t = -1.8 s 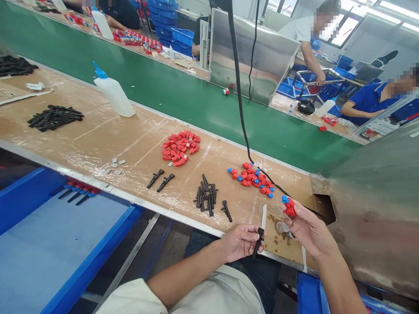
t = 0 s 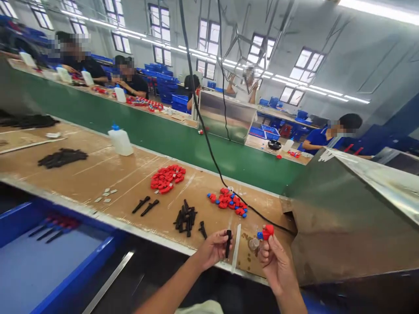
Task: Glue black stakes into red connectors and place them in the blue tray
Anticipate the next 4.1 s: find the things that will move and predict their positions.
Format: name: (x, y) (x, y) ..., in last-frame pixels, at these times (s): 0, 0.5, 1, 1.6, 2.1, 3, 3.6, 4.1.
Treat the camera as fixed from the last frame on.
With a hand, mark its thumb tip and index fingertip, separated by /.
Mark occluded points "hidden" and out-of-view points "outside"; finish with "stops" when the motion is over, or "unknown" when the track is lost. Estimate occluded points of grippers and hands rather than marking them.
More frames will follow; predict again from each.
black plastic stake: (228, 243) (226, 241) (230, 241) (233, 234) (232, 238) (238, 248) (242, 242) (243, 247)
red connector with blue tip: (266, 233) (252, 235) (243, 234) (243, 236) (238, 238) (241, 254) (244, 249) (244, 253)
left hand: (230, 238)/(231, 235) (226, 236)/(228, 233) (230, 236)/(233, 238) (235, 235)/(233, 239) (233, 237)/(231, 245) (235, 250)/(234, 253) (237, 251)/(245, 246) (238, 254)/(242, 250)
right hand: (268, 236)/(264, 234) (255, 234)/(251, 233) (243, 236)/(243, 229) (243, 237)/(245, 234) (238, 242)/(240, 237) (231, 267)/(238, 246) (245, 256)/(242, 242) (242, 262)/(242, 250)

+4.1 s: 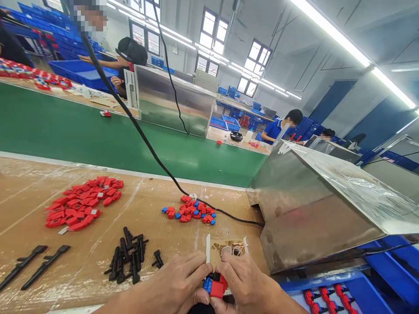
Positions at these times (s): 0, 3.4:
left hand: (208, 294)/(213, 282) outside

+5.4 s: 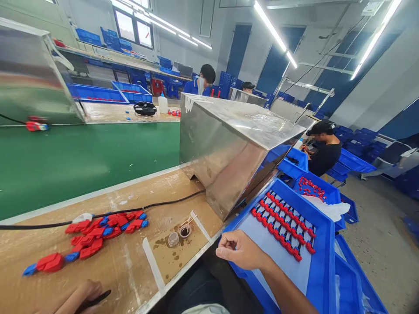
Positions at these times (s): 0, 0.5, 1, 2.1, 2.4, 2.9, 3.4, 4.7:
black plastic stake: hidden hidden hidden hidden (142, 266) (133, 259) (132, 257) (141, 250)
wooden cotton swab: (189, 225) (189, 225) hidden (190, 219) (182, 217) (166, 223) (164, 223) (163, 241)
right hand: (215, 254)/(223, 256) (211, 273)/(218, 273) (204, 277)/(212, 279) (188, 219)/(185, 222) (185, 221)/(179, 224) (180, 222)/(171, 223) (183, 221)/(174, 223) (189, 231)/(187, 232)

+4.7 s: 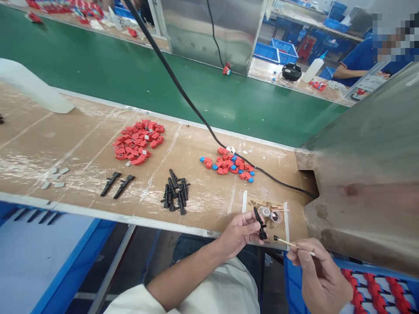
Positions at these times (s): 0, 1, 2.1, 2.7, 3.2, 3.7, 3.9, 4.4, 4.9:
black plastic stake: (260, 223) (259, 224) (254, 237) (254, 229) (254, 230) (238, 212) (236, 211) (233, 206) (230, 204)
wooden cotton swab: (288, 243) (272, 244) (278, 262) (280, 247) (273, 249) (287, 221) (283, 218) hidden hidden
left hand: (263, 225)/(263, 223) (263, 227)/(262, 227) (258, 242)/(257, 239) (259, 232)/(257, 231) (259, 233)/(257, 231) (242, 215)/(242, 214) (239, 213)/(239, 211) (235, 208)/(236, 206) (231, 205)/(233, 205)
right hand: (300, 249)/(296, 246) (286, 256)/(276, 251) (290, 279)/(279, 273) (288, 248)/(281, 246) (280, 254)/(274, 250) (294, 227)/(289, 224) (283, 217)/(285, 209) (257, 183)/(255, 181) (247, 178)/(246, 176)

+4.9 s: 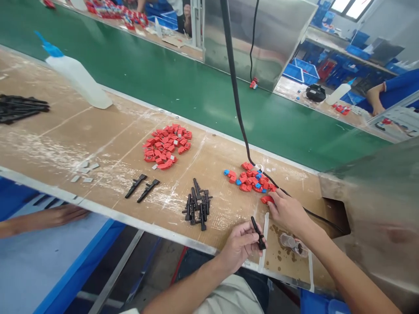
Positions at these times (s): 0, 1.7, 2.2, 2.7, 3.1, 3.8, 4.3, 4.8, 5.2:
black plastic stake: (258, 233) (236, 221) (240, 231) (247, 243) (264, 253) (261, 251) (259, 246) (257, 245) (259, 255)
red connector with blue tip: (267, 200) hidden hidden (291, 268) (282, 271) (272, 267) (266, 262) (268, 270) (268, 279)
left hand: (261, 236)/(260, 233) (235, 223)/(238, 222) unknown

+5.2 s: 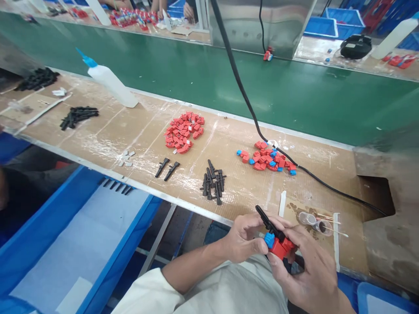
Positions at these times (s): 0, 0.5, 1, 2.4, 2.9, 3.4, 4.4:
black plastic stake: (269, 224) (267, 233) (272, 234) hidden hidden hidden hidden
red connector with blue tip: (278, 246) (273, 256) (277, 258) hidden hidden outside hidden
left hand: (267, 245)/(283, 233) (263, 245)/(277, 248) (263, 251)/(274, 252) outside (307, 313)/outside outside/(285, 313) (301, 305)/(269, 311)
right hand: (274, 247)/(277, 230) (263, 257)/(270, 242) (269, 261)/(274, 246) unknown

